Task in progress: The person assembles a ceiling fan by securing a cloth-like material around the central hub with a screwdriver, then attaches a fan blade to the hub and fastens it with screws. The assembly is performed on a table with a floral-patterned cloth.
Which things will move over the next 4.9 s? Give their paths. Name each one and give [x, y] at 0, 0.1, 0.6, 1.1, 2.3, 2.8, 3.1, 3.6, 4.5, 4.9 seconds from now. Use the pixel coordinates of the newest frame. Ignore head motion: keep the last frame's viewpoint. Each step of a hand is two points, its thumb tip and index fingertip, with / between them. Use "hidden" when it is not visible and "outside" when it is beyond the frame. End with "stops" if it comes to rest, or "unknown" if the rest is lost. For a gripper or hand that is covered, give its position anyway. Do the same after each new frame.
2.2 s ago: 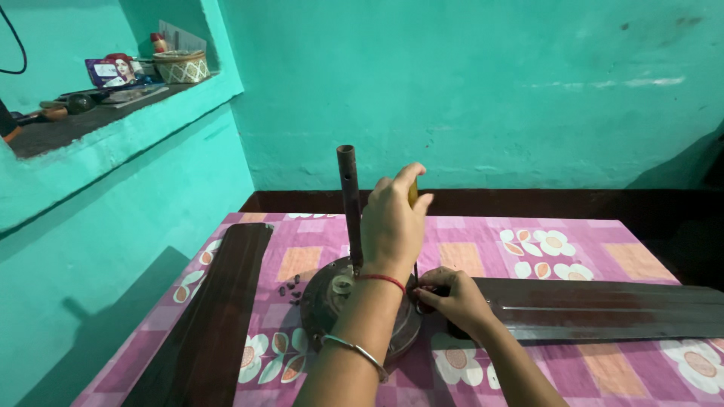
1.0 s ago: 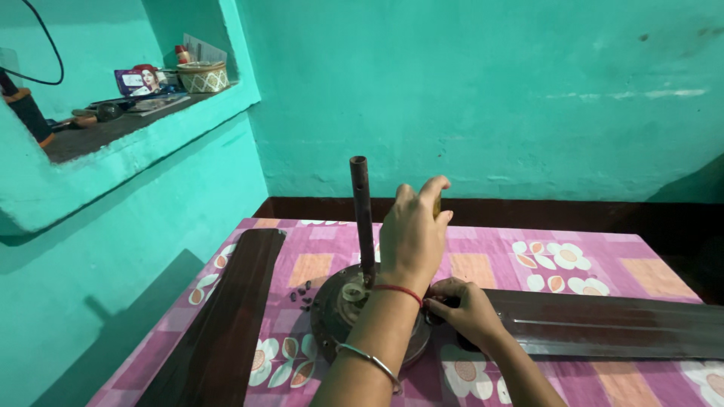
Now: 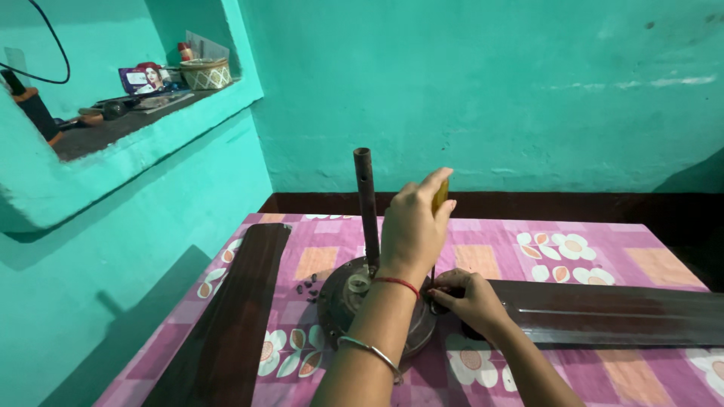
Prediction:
left hand: [451, 204]/[447, 169] [450, 200]/[447, 164] [454, 203]/[450, 166] [454, 207]/[451, 173] [449, 204]/[448, 167] [448, 201]/[441, 165] [451, 200]/[448, 163] [451, 206]/[443, 172] [459, 191]/[453, 164] [454, 192]/[452, 164]

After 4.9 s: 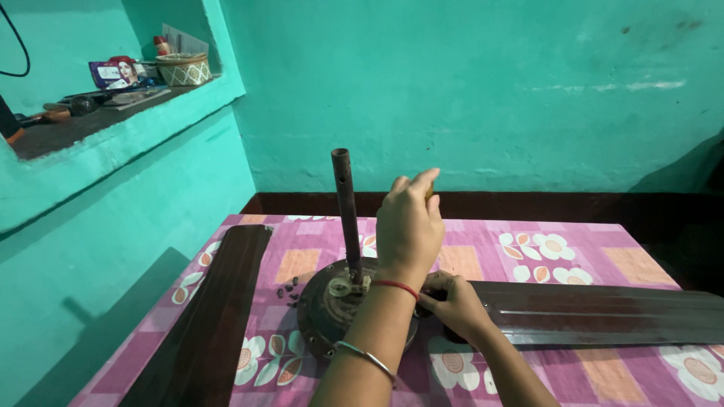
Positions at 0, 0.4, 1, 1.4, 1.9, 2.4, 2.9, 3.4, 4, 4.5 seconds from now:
dark brown fan blade: [578, 313] [574, 312] [576, 313] [576, 312] [582, 314] [585, 308] [587, 300] [590, 304] stops
left hand: [435, 194]/[433, 166] [437, 203]/[434, 167] [441, 203]/[431, 166] [438, 205]/[430, 166] [434, 211]/[429, 171] [434, 209]/[426, 168] [440, 210]/[431, 169] [436, 209]/[425, 171] [434, 203]/[423, 167] [432, 200]/[422, 169]
right hand: [417, 298]/[418, 291] [417, 297]/[419, 292] [420, 299]/[416, 292] [445, 294]/[432, 278] [534, 319]/[590, 339] [504, 319]/[509, 307] [512, 307]/[516, 305] [515, 310]/[534, 306] stops

